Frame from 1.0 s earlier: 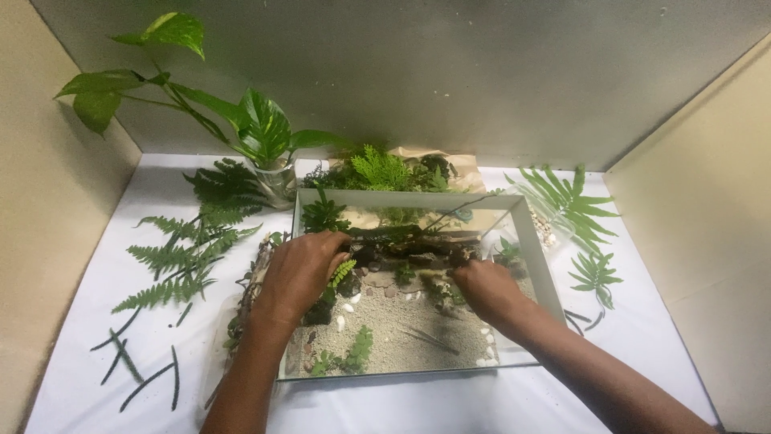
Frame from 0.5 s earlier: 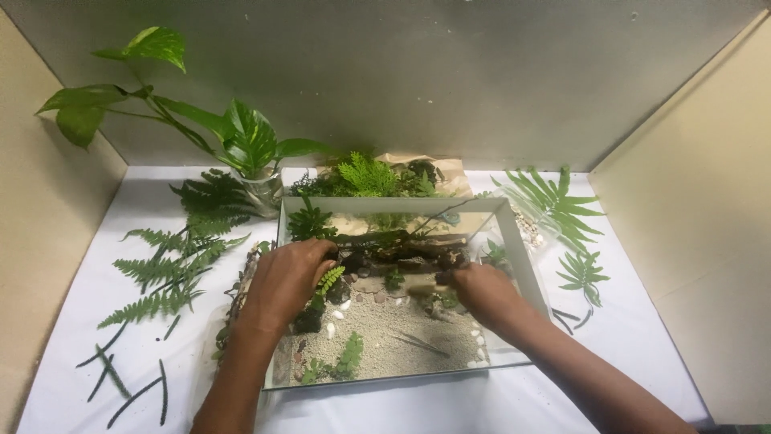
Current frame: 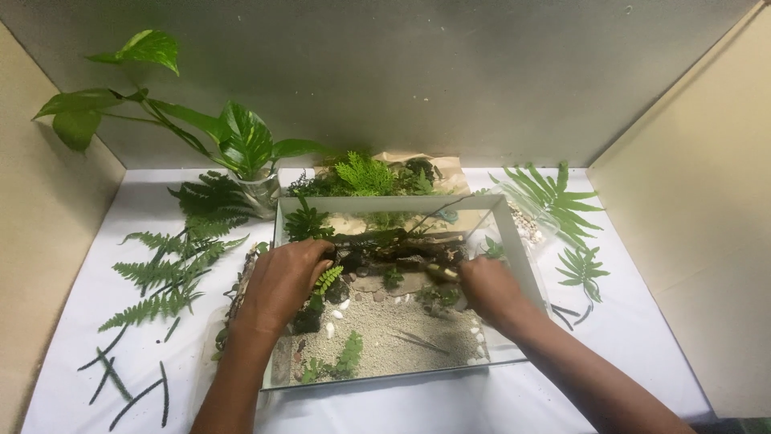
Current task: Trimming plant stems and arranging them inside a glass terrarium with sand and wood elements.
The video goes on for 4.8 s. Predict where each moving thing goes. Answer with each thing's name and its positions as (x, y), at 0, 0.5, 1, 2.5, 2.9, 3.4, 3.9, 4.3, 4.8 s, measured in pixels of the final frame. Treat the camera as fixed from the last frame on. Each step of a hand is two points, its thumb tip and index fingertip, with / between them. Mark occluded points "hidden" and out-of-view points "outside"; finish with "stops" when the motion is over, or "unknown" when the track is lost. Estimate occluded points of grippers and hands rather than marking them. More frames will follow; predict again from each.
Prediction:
small brush with pale handle: (448, 274) (445, 279) (452, 278) (430, 284) (399, 281) (382, 285) (382, 288) (376, 290) (371, 283)
right hand: (462, 285)/(464, 292) (453, 284)/(452, 289) (461, 285)/(462, 291) (440, 286)/(434, 290) (417, 292)/(411, 293) (407, 298)/(399, 298) (402, 298)/(397, 299) stops

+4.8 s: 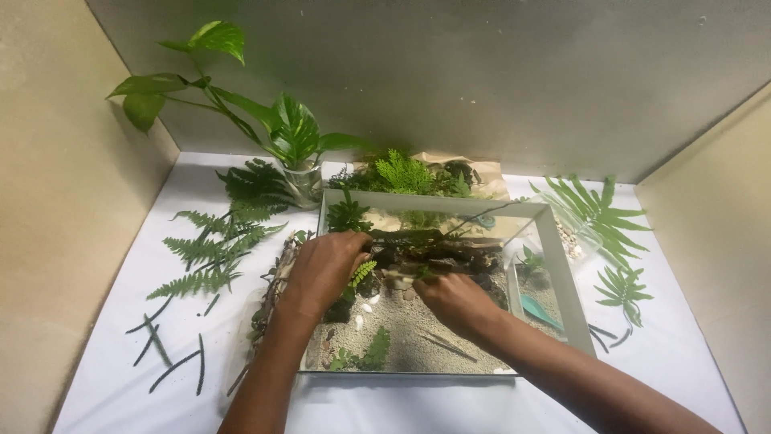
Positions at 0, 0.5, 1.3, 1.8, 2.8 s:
small brush with pale handle: (405, 281) (411, 282) (424, 283) (425, 288) (404, 286)
right hand: (434, 298)/(426, 297) (434, 294)/(427, 295) (443, 295)/(438, 293) (449, 297)/(446, 298) (417, 288)/(427, 301)

